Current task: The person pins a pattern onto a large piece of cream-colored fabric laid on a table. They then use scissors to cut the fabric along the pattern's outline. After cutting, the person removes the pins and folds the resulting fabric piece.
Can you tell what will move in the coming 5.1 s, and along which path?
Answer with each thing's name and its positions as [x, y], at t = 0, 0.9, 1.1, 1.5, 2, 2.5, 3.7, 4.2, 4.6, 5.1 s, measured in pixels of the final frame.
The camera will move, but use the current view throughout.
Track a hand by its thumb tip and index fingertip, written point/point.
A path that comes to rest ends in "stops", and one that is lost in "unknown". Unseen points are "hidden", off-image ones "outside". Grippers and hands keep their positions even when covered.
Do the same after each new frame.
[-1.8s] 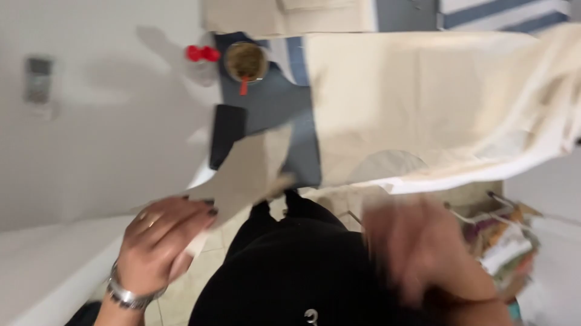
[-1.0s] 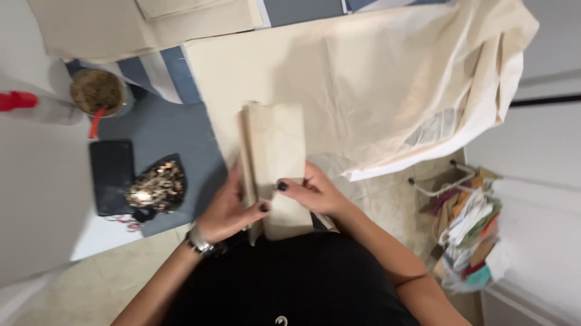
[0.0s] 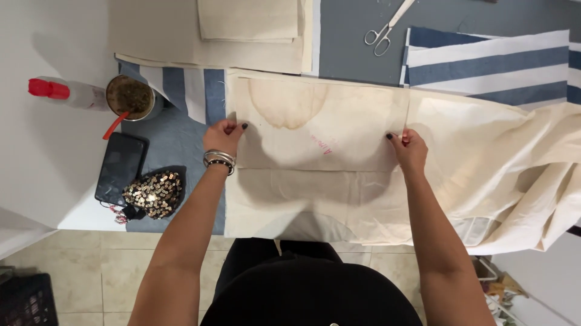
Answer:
stained beige rectangular pattern: [318, 125] [319, 116] [308, 116] [302, 119] [308, 119] [309, 122] [308, 123] [315, 120] stops
left hand: [244, 125]/[238, 126] [304, 117]/[303, 96] [287, 107]/[277, 75] [260, 92]/[257, 72] [247, 80]/[241, 76] [233, 82]/[232, 83] [232, 81]/[224, 82] [320, 143]/[316, 113] [325, 143]/[317, 111] [316, 130]/[310, 101]
right hand: [389, 135]/[398, 138] [308, 126]/[309, 102] [320, 113]/[326, 85] [362, 101]/[376, 83] [385, 112]/[400, 111] [391, 118]/[396, 122] [389, 120]/[396, 125] [388, 117]/[393, 122] [391, 116]/[395, 121] [393, 117]/[398, 120]

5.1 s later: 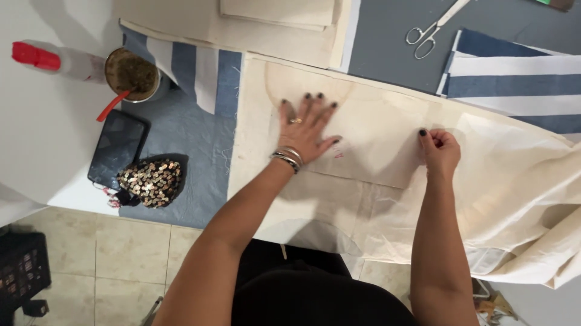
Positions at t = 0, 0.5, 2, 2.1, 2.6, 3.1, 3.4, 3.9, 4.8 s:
stained beige rectangular pattern: [338, 125] [338, 128] [321, 127] stops
small sewing pin: hidden hidden hidden hidden hidden hidden hidden [264, 188] [303, 172]
left hand: [338, 138]/[336, 105] [327, 118]/[314, 81] [233, 146]/[226, 130] [181, 161]/[185, 158] [141, 174]/[141, 171] [136, 177]/[134, 170] [194, 184]/[189, 177] [260, 186]/[264, 191] [239, 313]/outside
right hand: [422, 131]/[427, 135] [427, 132]/[438, 129] [379, 120]/[407, 99] [380, 119]/[410, 98] [331, 137]/[350, 114] [284, 170]/[285, 151] [249, 197]/[247, 184] [263, 189]/[265, 180] [311, 173]/[311, 169]

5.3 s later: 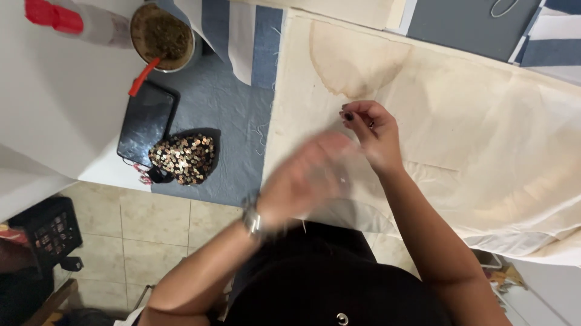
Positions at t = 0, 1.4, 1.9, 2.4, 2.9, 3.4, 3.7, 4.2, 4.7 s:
stained beige rectangular pattern: [374, 98] [376, 91] [377, 94] [380, 96] [378, 95] [366, 100] [366, 100] [366, 100] [361, 101]
small sewing pin: [342, 110] [325, 111] [328, 114] [324, 116] hidden hidden hidden hidden hidden
left hand: [339, 196]/[347, 171] [318, 104]/[309, 94] [315, 107]/[308, 98] [319, 109]/[310, 98] [323, 75]/[327, 61] [373, 89]/[390, 56] [378, 91]/[391, 57] [451, 95]/[465, 83] [455, 64]/[465, 50]
right hand: [348, 113]/[347, 109] [332, 117]/[335, 111] [336, 111]/[336, 109] [331, 118]/[336, 109] [344, 105]/[348, 93] [350, 120]/[364, 90] [441, 97]/[481, 69] [487, 94]/[524, 73] outside

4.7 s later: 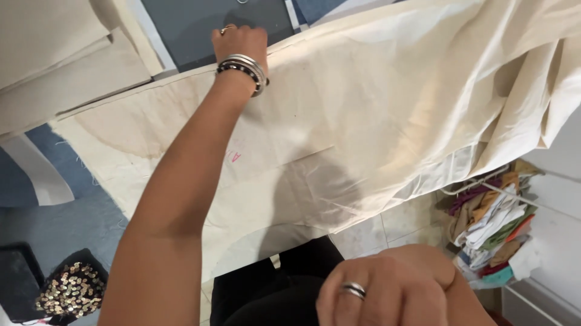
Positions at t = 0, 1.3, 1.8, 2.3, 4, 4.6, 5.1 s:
stained beige rectangular pattern: [222, 131] [203, 143] [207, 143] [205, 142] [215, 124] stops
large cream fabric: [350, 131] [345, 137] [344, 132] [346, 136] [330, 138] [324, 144] [323, 145]
silver scissors: outside outside outside hidden hidden hidden [256, 219]
left hand: [257, 59]/[257, 41] [263, 87]/[257, 78] [268, 89]/[260, 73] [253, 74]/[250, 46] [148, 224]/[110, 203] [158, 232]/[145, 229] [156, 252]/[146, 234]
right hand: outside [289, 102]/[287, 100] [289, 104]/[285, 100] [301, 103]/[307, 89] [290, 2]/outside outside/[317, 4] [254, 241]/[259, 223]

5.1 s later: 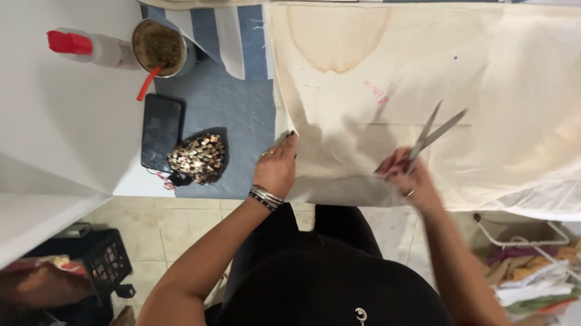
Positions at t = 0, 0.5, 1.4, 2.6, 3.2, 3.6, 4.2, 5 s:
stained beige rectangular pattern: [377, 65] [373, 73] [355, 89] [336, 109] stops
large cream fabric: [458, 122] [438, 138] [367, 154] [337, 164] [337, 166] [337, 165] [341, 167] [344, 168]
silver scissors: [419, 147] [363, 203] [347, 245] [249, 179] [249, 179] [248, 178] [247, 179] [255, 178]
left hand: [291, 152]/[294, 132] [282, 117]/[277, 102] [269, 129]/[264, 122] [272, 170]/[264, 162] [270, 172]/[259, 169] stops
right hand: [392, 172]/[396, 160] [336, 198]/[355, 203] [338, 227]/[335, 227] [223, 174]/[216, 175] [228, 173]/[218, 175] [226, 172]/[215, 175] [224, 172]/[214, 177] [234, 171]/[225, 175]

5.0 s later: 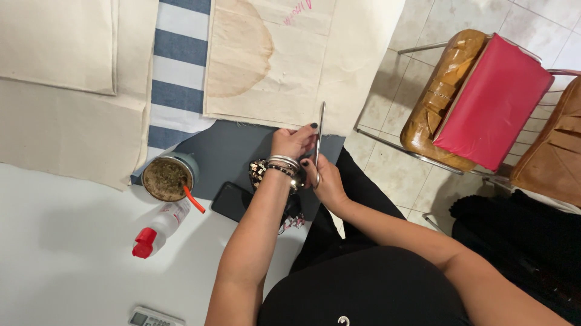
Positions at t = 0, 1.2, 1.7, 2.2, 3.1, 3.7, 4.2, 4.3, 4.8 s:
stained beige rectangular pattern: [274, 32] [274, 19] [273, 16] [275, 15] stops
large cream fabric: [347, 45] [350, 32] [351, 25] [356, 17] [359, 0] outside outside outside outside
silver scissors: [319, 142] [320, 130] [322, 114] [327, 98] [330, 87] [333, 72] [337, 58] [338, 55] [342, 43]
right hand: [303, 159]/[306, 171] [304, 144]/[308, 159] [307, 128]/[309, 150] [311, 112]/[312, 132] [312, 99]/[316, 124] [317, 81]/[320, 107] [323, 65]/[325, 92] [325, 63]/[326, 90] [328, 49]/[330, 77]

